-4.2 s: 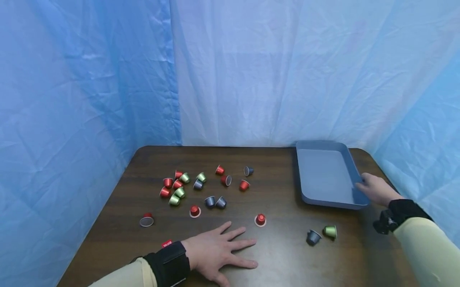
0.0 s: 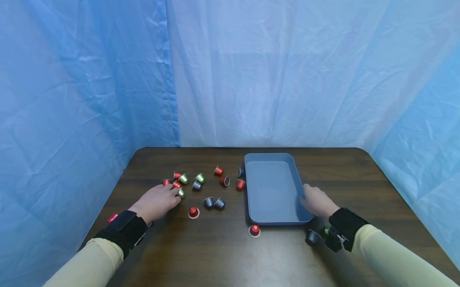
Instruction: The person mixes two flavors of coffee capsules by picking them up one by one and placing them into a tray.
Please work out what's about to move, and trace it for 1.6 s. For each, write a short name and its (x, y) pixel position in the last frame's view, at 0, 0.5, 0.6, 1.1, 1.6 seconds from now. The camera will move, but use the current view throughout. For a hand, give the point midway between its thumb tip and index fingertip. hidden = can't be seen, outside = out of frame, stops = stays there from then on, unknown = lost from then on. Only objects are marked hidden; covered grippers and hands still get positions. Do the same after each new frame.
left hand: (172, 205) (171, 205) (170, 206) (176, 197) (190, 173)

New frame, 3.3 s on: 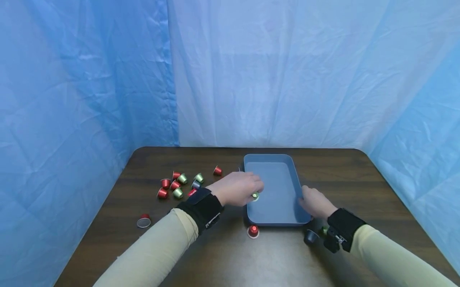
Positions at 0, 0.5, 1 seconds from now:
green coffee capsule: (254, 196) (257, 208) (256, 213)
left hand: (254, 197) (257, 207) (256, 211)

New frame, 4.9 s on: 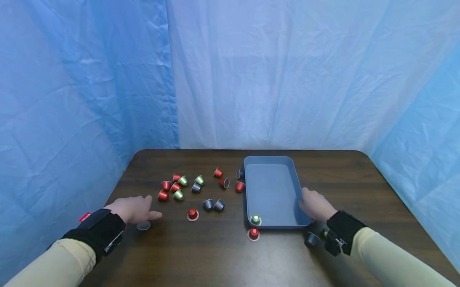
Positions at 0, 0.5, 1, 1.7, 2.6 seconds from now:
red coffee capsule: (144, 225) (144, 225) (148, 222) (153, 219) hidden
left hand: (153, 210) (152, 215) (152, 219) (152, 221) unknown

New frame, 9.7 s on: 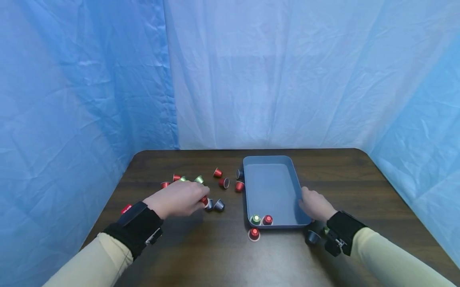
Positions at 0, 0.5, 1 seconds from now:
red coffee capsule: (204, 202) (216, 194) hidden
left hand: (202, 206) (215, 198) unknown

